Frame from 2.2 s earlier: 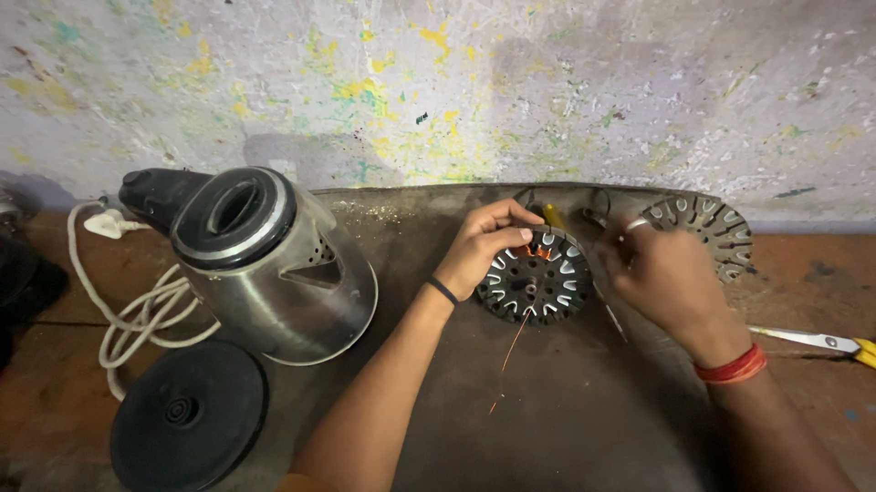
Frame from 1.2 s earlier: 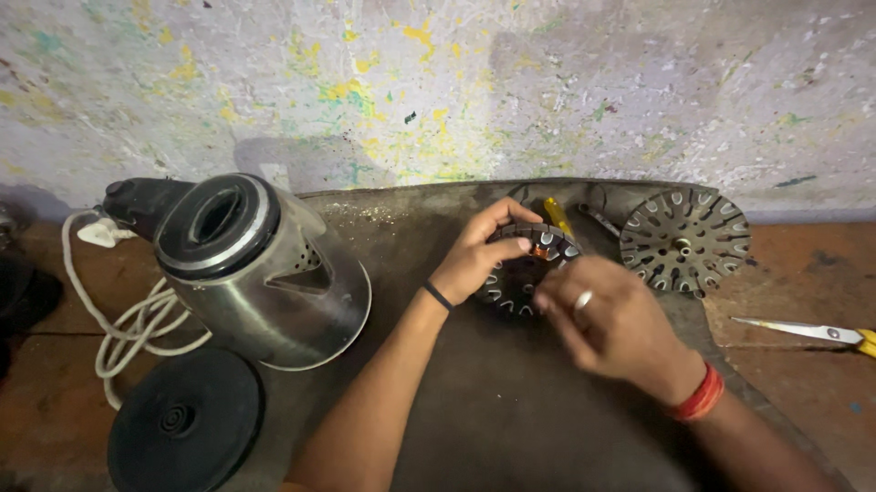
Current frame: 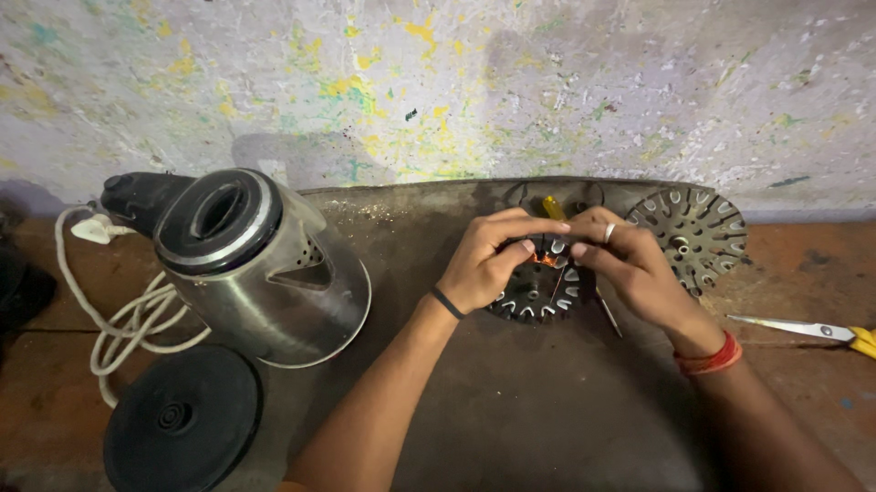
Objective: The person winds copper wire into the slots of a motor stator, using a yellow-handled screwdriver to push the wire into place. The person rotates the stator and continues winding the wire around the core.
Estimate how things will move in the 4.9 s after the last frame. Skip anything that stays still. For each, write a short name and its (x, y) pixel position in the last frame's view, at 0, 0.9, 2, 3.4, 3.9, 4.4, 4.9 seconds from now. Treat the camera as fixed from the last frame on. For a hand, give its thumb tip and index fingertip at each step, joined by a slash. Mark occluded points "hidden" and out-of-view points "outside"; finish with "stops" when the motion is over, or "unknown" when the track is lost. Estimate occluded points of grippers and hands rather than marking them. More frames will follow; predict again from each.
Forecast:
thin copper wire: (558, 282) (547, 303) (541, 309) (533, 319) (533, 326) (534, 308) (536, 310)
left hand: (528, 247)/(561, 226) (540, 259)/(544, 234) (543, 252)/(542, 226) (536, 249)/(528, 245) (547, 252)/(531, 245) (538, 255)/(550, 223) (531, 238)/(544, 232)
right hand: (578, 252)/(557, 237) (545, 284)/(559, 234) (568, 242)/(552, 238) (547, 273)/(549, 248) (533, 303)/(558, 311) (539, 326)/(538, 336) (541, 279)/(544, 310)

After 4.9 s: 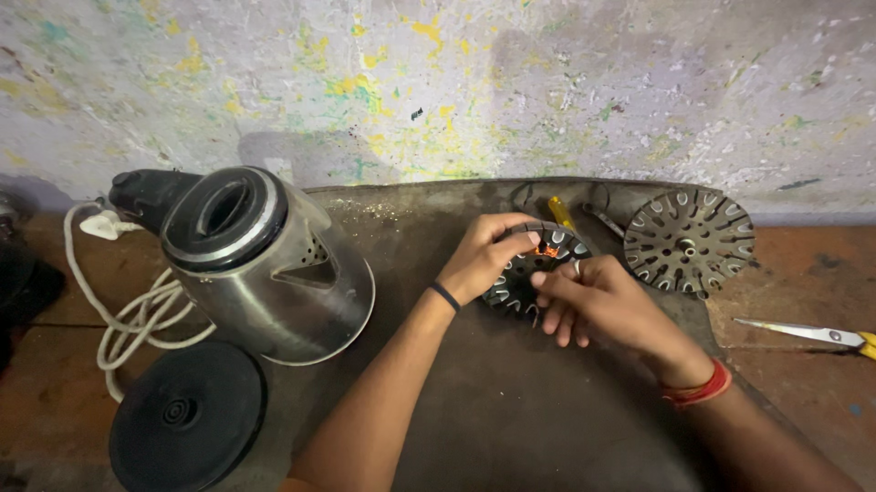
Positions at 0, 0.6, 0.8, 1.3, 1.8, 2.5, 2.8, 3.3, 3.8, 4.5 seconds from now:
thin copper wire: (538, 309) (546, 302) (548, 302) (561, 343) (525, 374) (508, 378) (499, 380) (484, 383) hidden hidden
left hand: (533, 237)/(546, 231) (543, 250)/(546, 230) (549, 252)/(549, 238) (538, 233)/(549, 234) (553, 254)/(554, 228) stops
right hand: (543, 278)/(546, 309) (549, 278)/(549, 305) (550, 275)/(554, 308) (545, 290)/(560, 318) (513, 345)/(529, 368) (547, 414)/(484, 399) (578, 467)/(525, 436) (511, 406)/(488, 386) (509, 472)/(512, 416) (605, 271)/(596, 265)

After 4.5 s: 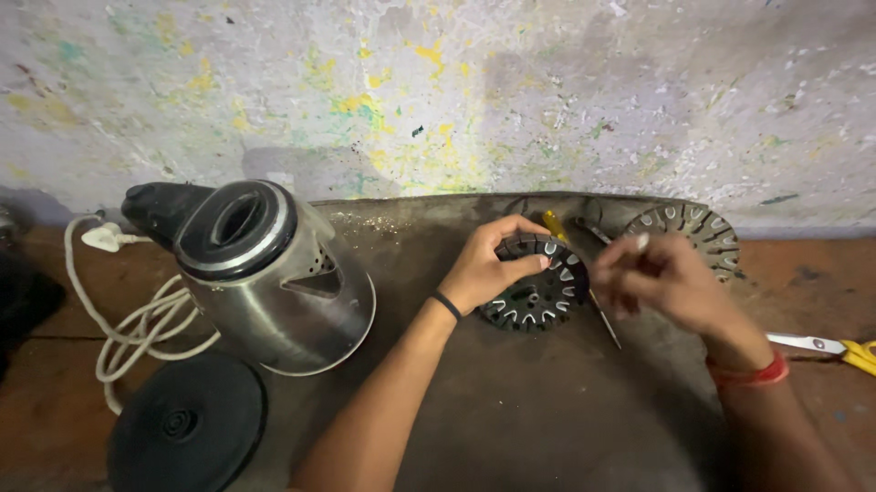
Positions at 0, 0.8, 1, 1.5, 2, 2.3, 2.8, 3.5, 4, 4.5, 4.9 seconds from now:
thin copper wire: hidden hidden (533, 348) (615, 384) (585, 305) (582, 306) (586, 307) (578, 315) (576, 319) (574, 336) (594, 344)
left hand: (545, 264)/(546, 240) (549, 268)/(550, 239) (552, 270)/(552, 238) (528, 280)/(557, 282) (544, 267)/(559, 262) (553, 267)/(558, 228) (547, 266)/(554, 232) (541, 269)/(573, 240) (543, 266)/(555, 236) (536, 264)/(540, 240) (544, 266)/(539, 244)
right hand: (601, 281)/(592, 276) (560, 335)/(544, 333) (550, 362)/(534, 363) (555, 348)/(544, 346) (585, 257)/(582, 244) (579, 255)/(579, 243) (578, 245)/(575, 241) (581, 241)/(581, 244) (579, 239)/(578, 246) (556, 291)/(570, 299) (555, 298)/(562, 307)

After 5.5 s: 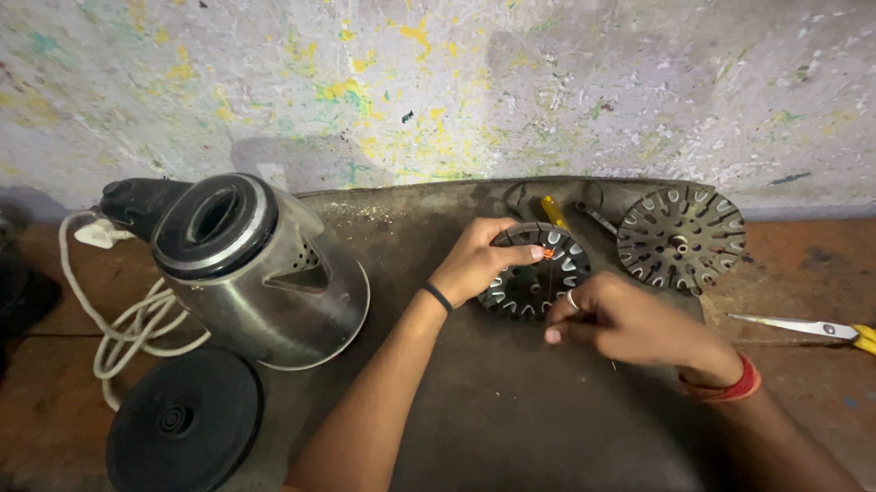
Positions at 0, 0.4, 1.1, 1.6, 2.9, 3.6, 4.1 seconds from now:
left hand: (538, 254)/(536, 247) (538, 256)/(548, 224) (542, 263)/(547, 225) (545, 273)/(554, 231) (534, 251)/(534, 228) (534, 252)/(551, 264) (532, 253)/(551, 226)
right hand: (554, 336)/(545, 332) (564, 338)/(557, 339) (551, 343)/(534, 327) (594, 305)/(585, 312) (501, 406)/(494, 391) (552, 303)/(547, 279) (552, 363)/(555, 356)

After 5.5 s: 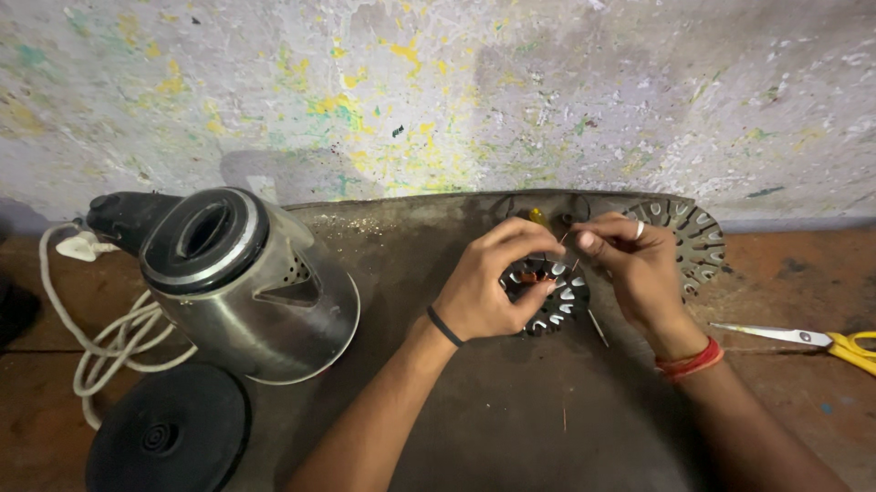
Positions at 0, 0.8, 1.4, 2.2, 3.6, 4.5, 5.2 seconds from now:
black motor stator with copper coil: (538, 290) (528, 289) (528, 286) (528, 287) (527, 286) (516, 284) (530, 286)
thin copper wire: (565, 328) (548, 351) (552, 365) (563, 392) (521, 373) (527, 361) (519, 340)
left hand: (551, 286)/(558, 251) (520, 257)/(529, 238) (544, 275)/(545, 225) (533, 269)/(539, 244) (526, 260)/(536, 239) (530, 259)/(537, 240) (520, 246)/(542, 228)
right hand: (583, 239)/(579, 230) (567, 243)/(562, 236) (541, 326)/(563, 337) (564, 385)/(554, 384) outside (553, 279)/(548, 264) (524, 352)/(527, 345)

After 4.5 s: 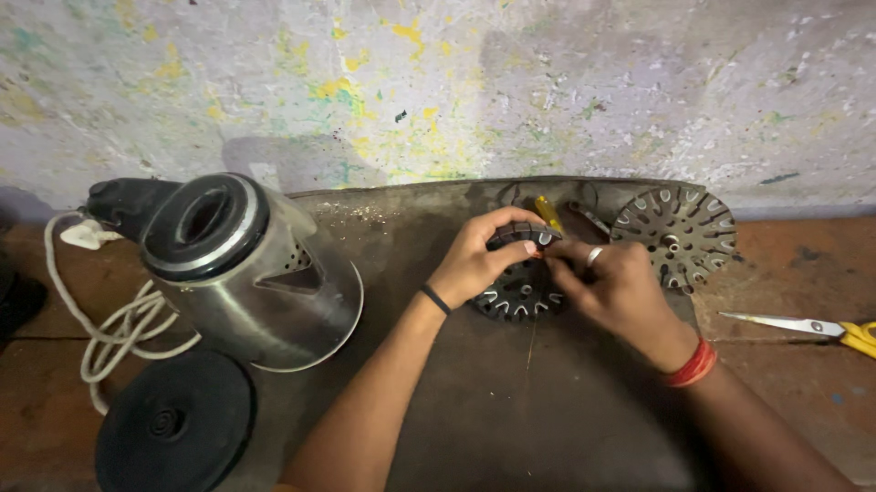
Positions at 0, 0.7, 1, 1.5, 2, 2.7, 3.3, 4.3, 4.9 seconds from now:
thin copper wire: (531, 350) (523, 328) (513, 341) (532, 327) (567, 298) (553, 317) (548, 296) (492, 345) (509, 378)
left hand: (533, 248)/(541, 228) (523, 234)/(546, 216) (524, 232)/(547, 216) (514, 257)/(530, 272) (533, 233)/(551, 188) (544, 251)/(553, 198) (540, 242)/(534, 203) (527, 229)/(537, 235) (538, 247)/(544, 222)
right hand: (557, 267)/(552, 252) (527, 341)/(531, 334) (513, 435)/(507, 427) (541, 354)/(545, 352) (580, 242)/(573, 216) (577, 288)/(574, 289) (579, 267)/(590, 279) (532, 329)/(536, 328) (529, 379)/(544, 379)

